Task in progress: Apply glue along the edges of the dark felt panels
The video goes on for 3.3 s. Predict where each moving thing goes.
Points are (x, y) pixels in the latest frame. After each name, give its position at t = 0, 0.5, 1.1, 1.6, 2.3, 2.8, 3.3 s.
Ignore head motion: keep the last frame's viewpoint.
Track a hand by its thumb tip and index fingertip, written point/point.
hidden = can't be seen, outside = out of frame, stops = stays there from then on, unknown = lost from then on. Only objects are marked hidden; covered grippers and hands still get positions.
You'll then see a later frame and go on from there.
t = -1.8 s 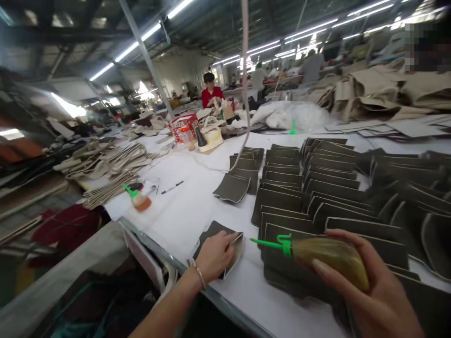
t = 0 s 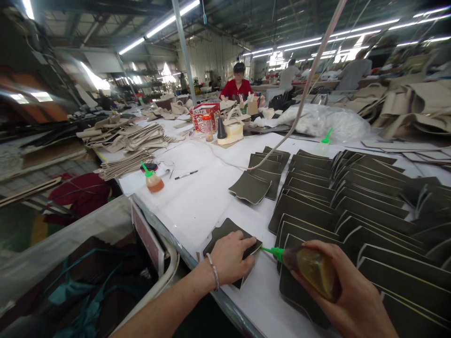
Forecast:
amber glue squeeze bottle with green nozzle: (309, 269) (312, 264) (308, 274) (308, 292) (309, 281) (314, 273) (315, 282)
right hand: (300, 267)/(305, 247) (302, 268)/(309, 247) (300, 275)/(306, 252) (301, 288)/(304, 262) (301, 284)/(304, 258) (303, 279)/(308, 254) (305, 281)/(309, 256)

